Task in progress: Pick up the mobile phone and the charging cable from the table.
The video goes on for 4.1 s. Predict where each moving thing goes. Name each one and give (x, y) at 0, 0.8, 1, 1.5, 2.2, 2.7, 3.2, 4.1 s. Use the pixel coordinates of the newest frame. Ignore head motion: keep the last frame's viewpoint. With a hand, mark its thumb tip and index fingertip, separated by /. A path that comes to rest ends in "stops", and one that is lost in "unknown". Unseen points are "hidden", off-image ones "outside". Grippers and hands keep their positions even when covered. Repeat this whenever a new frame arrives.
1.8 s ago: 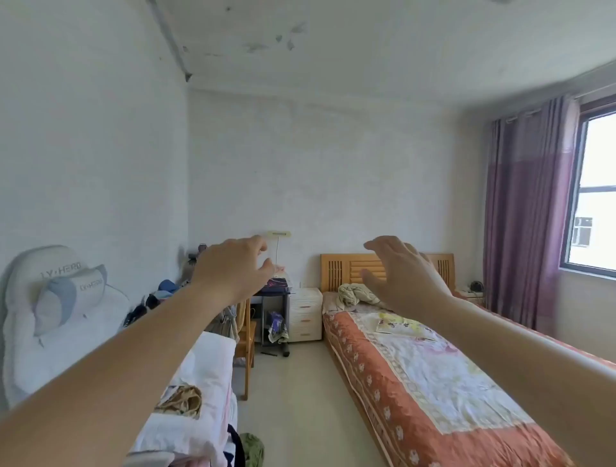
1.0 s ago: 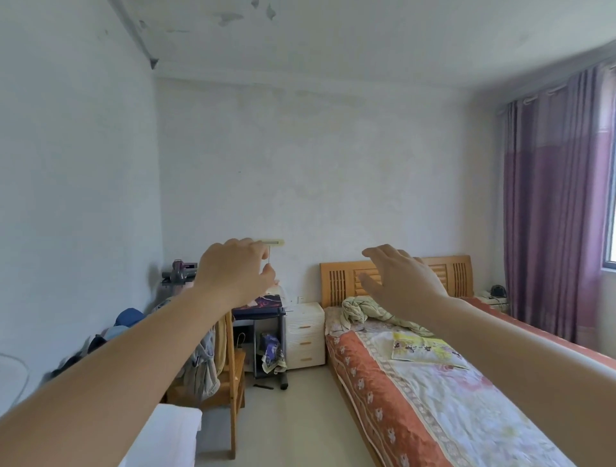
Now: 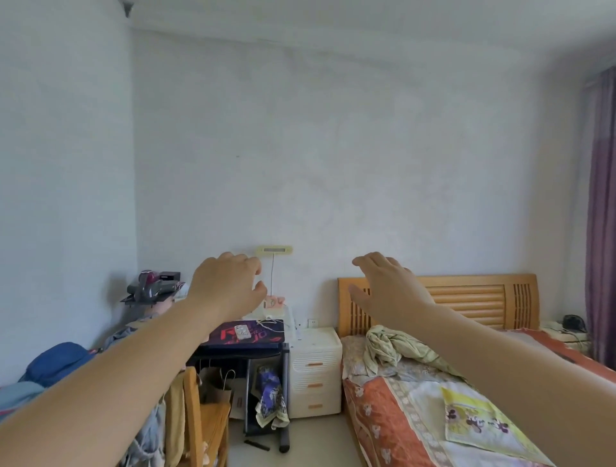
left hand: (263, 273)/(260, 262) (293, 248)/(289, 245) (293, 251)/(289, 249) (288, 246)/(285, 245) (286, 246)/(284, 245) (258, 267)/(253, 268) (240, 302)/(236, 305) (251, 327)/(235, 326)
right hand: (349, 280)/(352, 255) (334, 246)/(336, 237) (330, 250)/(332, 242) (317, 249)/(319, 243) (303, 247)/(304, 243) (277, 264)/(275, 261) (259, 293)/(258, 292) (261, 318)/(267, 312)

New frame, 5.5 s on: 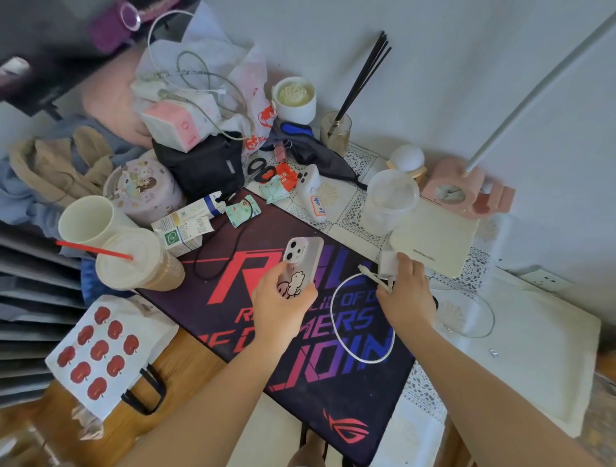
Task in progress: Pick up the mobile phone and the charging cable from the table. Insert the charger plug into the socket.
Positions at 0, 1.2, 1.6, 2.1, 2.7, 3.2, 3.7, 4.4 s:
smartphone in a white cartoon case: (297, 271) (386, 287) (514, 306) (600, 312) (555, 300) (529, 297) (524, 295) (524, 295)
white charger plug with cable: (383, 284) (471, 300) outside outside (590, 336) (556, 310) (546, 293) (542, 291)
left hand: (312, 284)/(301, 268) (371, 272)/(391, 276) (491, 285)/(521, 293) (578, 292)/(596, 295) (534, 285)/(560, 289) (509, 282)/(535, 285) (504, 281)/(527, 281) (504, 280)/(527, 282)
right hand: (382, 286)/(400, 255) (463, 299)/(481, 275) (613, 332)/outside outside (578, 327)/(594, 319) (556, 304)/(561, 299) (541, 288)/(542, 296) (539, 284)/(536, 290)

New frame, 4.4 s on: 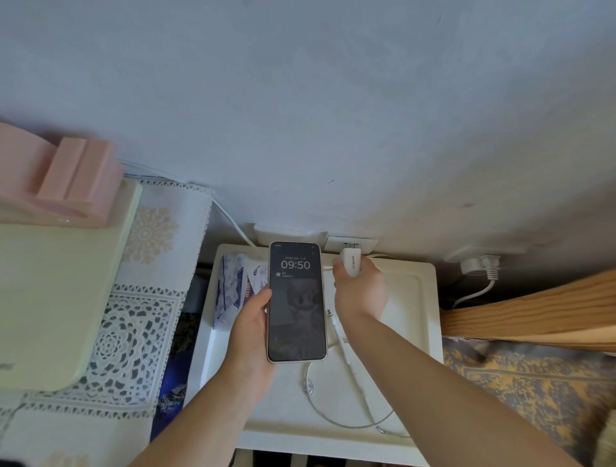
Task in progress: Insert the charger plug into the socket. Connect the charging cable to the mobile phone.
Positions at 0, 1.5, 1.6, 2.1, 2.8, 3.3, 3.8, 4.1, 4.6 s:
smartphone in a white cartoon case: (296, 301) (281, 315) (282, 317) (273, 326) (232, 362) hidden hidden hidden hidden
white charger plug with cable: (351, 262) (349, 265) (349, 265) (349, 291) outside hidden hidden hidden hidden
left hand: (269, 286)/(293, 279) (255, 298)/(278, 293) (256, 302)/(281, 294) (248, 308)/(276, 303) (145, 328)/(227, 306) unknown
right hand: (340, 256)/(343, 264) (350, 298)/(343, 278) (343, 321)/(339, 303) (333, 329)/(336, 325) outside unknown

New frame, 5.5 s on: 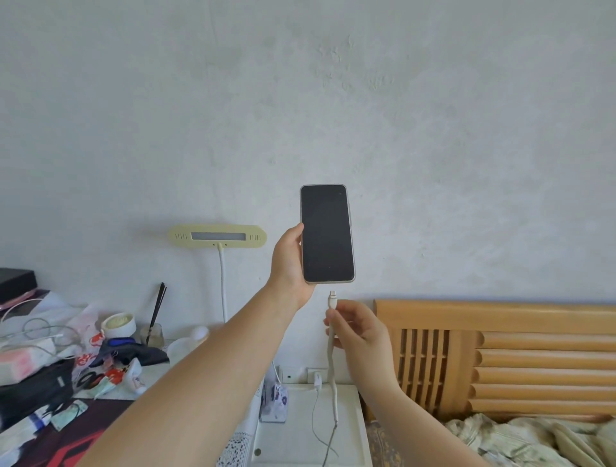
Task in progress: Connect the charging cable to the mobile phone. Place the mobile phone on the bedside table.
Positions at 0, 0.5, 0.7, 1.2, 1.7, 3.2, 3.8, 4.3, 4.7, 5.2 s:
smartphone in a white cartoon case: (327, 234) (327, 234) (327, 235) (322, 243) (318, 251) (318, 265) (331, 272) (329, 274) stops
white charger plug with cable: (332, 376) (338, 364) (341, 359) (336, 359) (333, 362) (338, 379) (326, 373) (330, 379) stops
left hand: (307, 225)/(327, 223) (309, 227)/(329, 225) (308, 229)/(328, 226) (304, 236)/(322, 235) (298, 245)/(316, 244) (299, 259)/(313, 260) (313, 264)/(331, 265) (310, 266)/(325, 267) (309, 270)/(329, 269) (309, 270)/(331, 270)
right hand: (331, 311)/(328, 306) (334, 298)/(330, 292) (334, 297)/(331, 293) (329, 299)/(324, 294) (327, 303)/(321, 300) (325, 307)/(320, 308) (326, 323)/(322, 324) (328, 326)/(322, 325) (325, 328)/(322, 330) (328, 329)/(324, 332)

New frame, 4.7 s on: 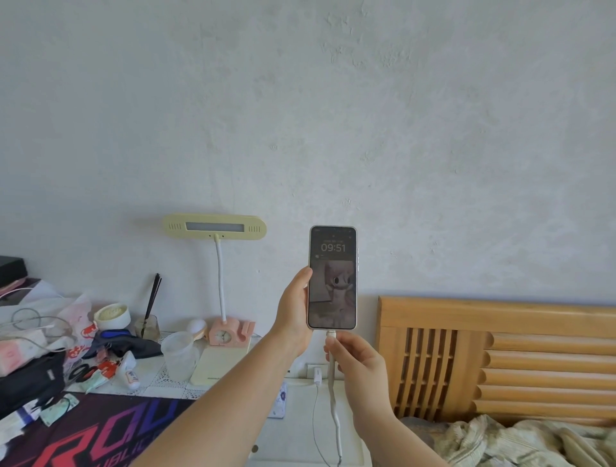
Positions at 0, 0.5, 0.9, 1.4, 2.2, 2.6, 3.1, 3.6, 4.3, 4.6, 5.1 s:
smartphone in a white cartoon case: (332, 277) (334, 279) (336, 280) (335, 281) (336, 284) (337, 285) (338, 304) (342, 359) (317, 385) (326, 396) (340, 406)
white charger plug with cable: (332, 395) (335, 398) (337, 399) (339, 400) (340, 400) (340, 400) (345, 418) outside (315, 459) (323, 427) (317, 390)
left hand: (311, 270)/(335, 270) (312, 270)/(336, 271) (313, 271)/(338, 271) (314, 274)/(337, 272) (314, 276)/(333, 277) (314, 278)/(331, 278) (319, 296)/(338, 301) (324, 350)/(341, 355) (304, 382)/(320, 388) (312, 391)/(327, 399) (331, 401)/(340, 404)
right hand: (328, 337)/(325, 339) (332, 338)/(328, 342) (333, 340)/(329, 343) (334, 341)/(330, 343) (336, 342)/(330, 344) (336, 342)/(330, 344) (339, 363)/(334, 365) (354, 396)/(366, 373) (298, 417)/(328, 387) (307, 423)/(338, 398) (328, 430)/(353, 408)

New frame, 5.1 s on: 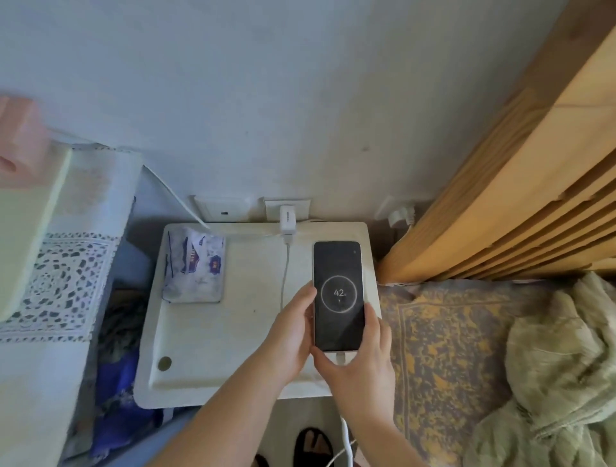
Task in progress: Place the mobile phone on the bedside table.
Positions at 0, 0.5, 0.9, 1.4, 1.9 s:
smartphone in a white cartoon case: (338, 296) (338, 280) (337, 279) stops
left hand: (318, 285)/(336, 285) (344, 282)/(328, 268) (339, 286)/(322, 267) (330, 293)/(322, 270) (326, 306)/(330, 271)
right hand: (311, 349)/(366, 300) (320, 324)/(362, 290) (319, 322)/(369, 285) (321, 329)/(367, 292) (328, 328)/(362, 292)

